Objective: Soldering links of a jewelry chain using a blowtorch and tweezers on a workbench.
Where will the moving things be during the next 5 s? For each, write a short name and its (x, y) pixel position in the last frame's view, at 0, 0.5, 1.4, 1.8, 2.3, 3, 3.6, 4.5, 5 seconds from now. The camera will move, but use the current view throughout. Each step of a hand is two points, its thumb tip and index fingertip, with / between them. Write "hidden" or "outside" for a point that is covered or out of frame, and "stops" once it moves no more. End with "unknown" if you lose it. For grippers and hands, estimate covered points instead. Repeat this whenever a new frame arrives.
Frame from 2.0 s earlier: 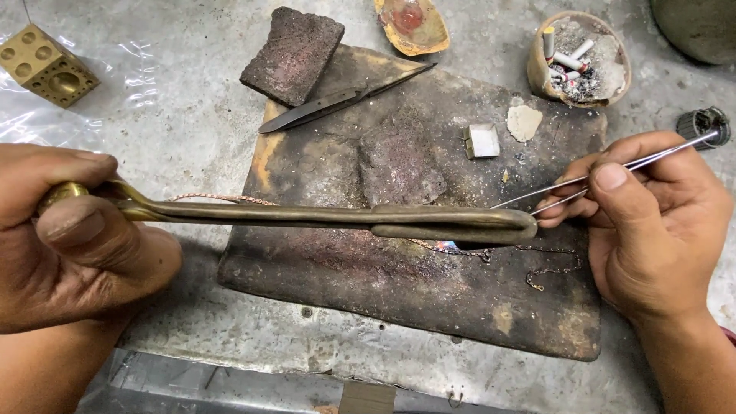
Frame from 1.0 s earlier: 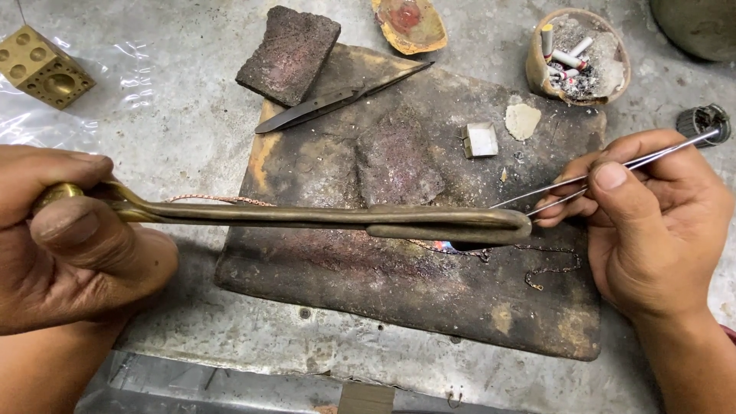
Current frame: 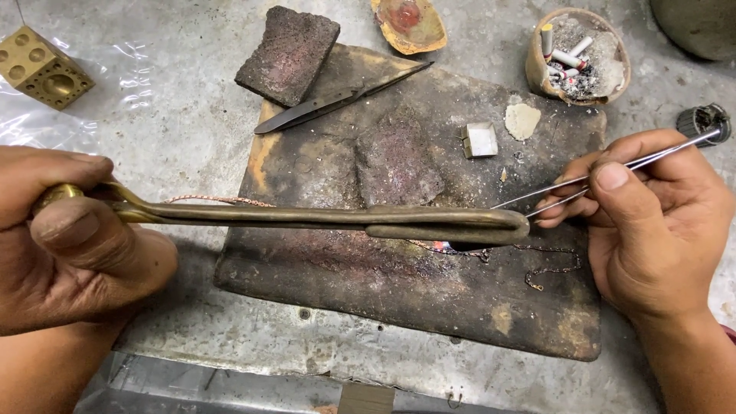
brass blowtorch: (283, 217) (282, 217) (281, 218) (282, 215) (285, 222) (287, 222) (273, 177) (269, 162) (239, 146)
long silver tweezers: (607, 173) (606, 173) (604, 174) (606, 173) (604, 175) (603, 177) (601, 162) (597, 162) (594, 162)
left hand: (58, 208)/(97, 167) (46, 217)/(93, 166) (58, 211)/(97, 165) (65, 203)/(99, 164) (57, 216)/(97, 171) (54, 222)/(92, 177) (23, 192)/(64, 148) (29, 182)/(63, 140) outside/(13, 181)
right hand: (605, 167)/(607, 166) (602, 166)/(607, 165) (604, 167)/(607, 164) (605, 166)/(608, 165) (603, 165)/(608, 165) (604, 167)/(609, 166) (635, 163)/(641, 148) stops

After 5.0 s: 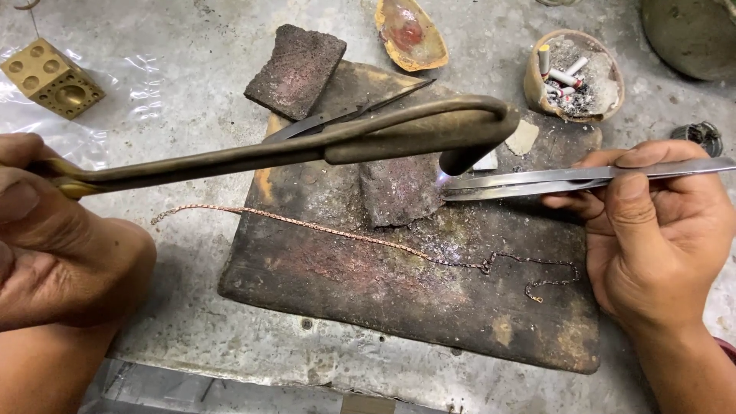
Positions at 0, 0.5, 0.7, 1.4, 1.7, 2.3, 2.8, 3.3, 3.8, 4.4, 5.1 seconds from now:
brass blowtorch: (251, 158) (258, 165) (271, 173) (261, 162) (262, 163) (260, 159) (261, 162) (259, 159) (260, 158) (264, 161) (287, 236)
long silver tweezers: (592, 177) (592, 178) (590, 177) (591, 178) (591, 179) (591, 178) (645, 174) (652, 186) (653, 184) (666, 178) (607, 200)
left hand: (8, 198)/(34, 188) (11, 194)/(56, 195) (26, 185)/(72, 159) (14, 186)/(60, 189) (20, 186)/(64, 193) (20, 183)/(63, 183) (17, 184)/(65, 172) (23, 176)/(65, 160) (21, 177)/(62, 153) (30, 172)/(69, 152) (55, 218)/(97, 193)
right hand: (631, 180)/(637, 164) (628, 179)/(635, 165) (630, 178)/(636, 166) (627, 178)/(635, 166) (629, 180)/(635, 166) (628, 178)/(635, 162) (694, 183)/(715, 179) (671, 188)/(699, 187) (672, 186)/(700, 180) (704, 182)/(718, 177) (616, 187)/(611, 193)

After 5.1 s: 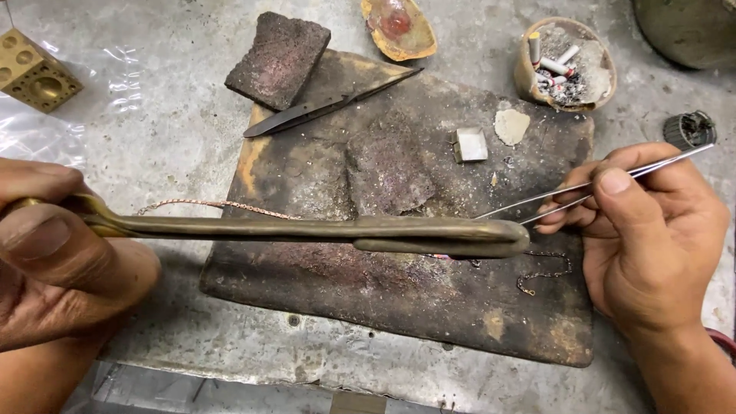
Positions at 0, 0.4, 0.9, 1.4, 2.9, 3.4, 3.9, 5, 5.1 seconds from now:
left hand: (16, 211)/(69, 187) (32, 228)/(67, 224) (31, 215)/(71, 212) (35, 217)/(72, 217) (39, 218)/(70, 214) (42, 216)/(76, 213) (44, 215)/(77, 213) (40, 209)/(79, 207) (47, 215)/(72, 212)

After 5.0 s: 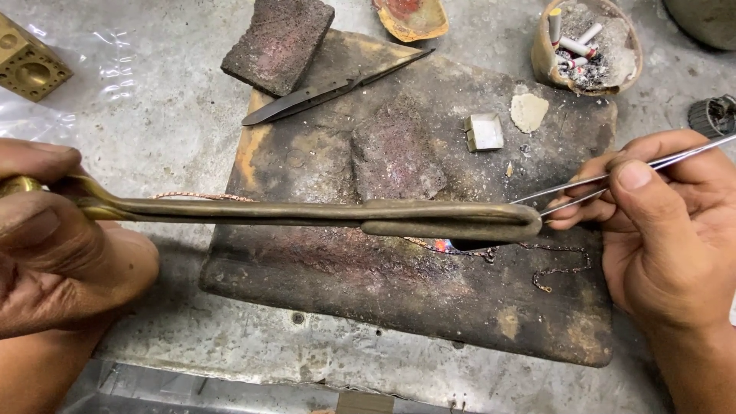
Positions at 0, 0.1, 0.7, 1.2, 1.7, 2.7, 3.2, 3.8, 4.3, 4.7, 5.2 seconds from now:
brass blowtorch: (276, 213) (276, 213) (278, 215) (276, 209) (258, 164) hidden hidden (278, 232) stops
long silver tweezers: (615, 178) (615, 178) (615, 179) (615, 178) (608, 162) (602, 163) (602, 163) (612, 180) stops
left hand: (10, 205)/(62, 202) (18, 211)/(53, 207) (21, 212)/(65, 207) (24, 208)/(56, 206) outside/(18, 192) unknown
right hand: (628, 169)/(623, 167) (628, 168)/(619, 169) (630, 167)/(624, 165) (631, 166)/(625, 167) (653, 160)/(654, 146) (652, 164)/(660, 144) (652, 160)/(661, 144) (631, 163)/(625, 169) (625, 165)/(621, 166) stops

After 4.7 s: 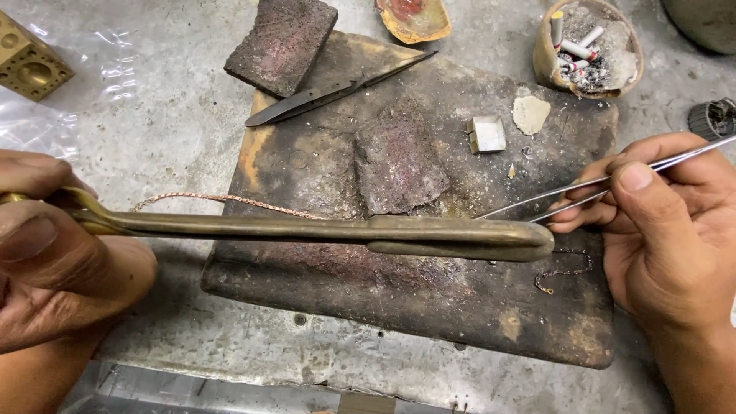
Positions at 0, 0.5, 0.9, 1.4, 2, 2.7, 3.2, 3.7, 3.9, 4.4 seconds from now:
brass blowtorch: (282, 229) (282, 229) (282, 227) (282, 224) (284, 222) (287, 219) (288, 219) (284, 214) (264, 183) (240, 48)
long silver tweezers: (613, 183) (613, 183) (614, 182) (614, 183) (616, 182) (618, 180) (619, 180) (621, 179) (636, 169) (709, 176)
left hand: (10, 223)/(63, 224) (13, 228)/(60, 211) (16, 232)/(61, 218) (21, 220)/(59, 214) (25, 219)/(60, 202) (27, 208)/(75, 175) (30, 207)/(77, 172) (28, 200)/(74, 166) outside/(42, 178) outside/(48, 74)
right hand: (627, 168)/(621, 169) (629, 168)/(623, 169) (630, 169)/(622, 169) (629, 169)/(623, 169) (636, 169)/(626, 171) (640, 169)/(633, 170) (639, 168)/(632, 172) (642, 167)/(637, 169) (674, 160)/(678, 147) (707, 167)/(705, 160)

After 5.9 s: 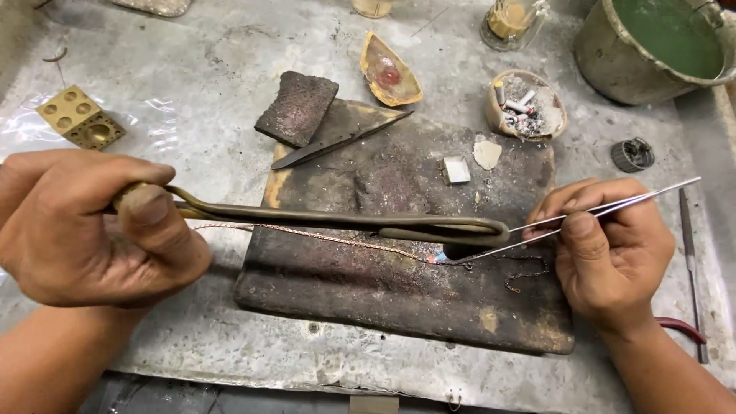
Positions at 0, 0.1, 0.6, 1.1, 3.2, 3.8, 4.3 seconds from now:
long silver tweezers: (581, 219) (579, 216) (572, 214) (570, 215) (555, 223) stops
right hand: (578, 216)/(579, 210) (576, 213)/(575, 206) (572, 213)/(571, 207) (567, 214)/(571, 208) (560, 221)/(561, 211) stops

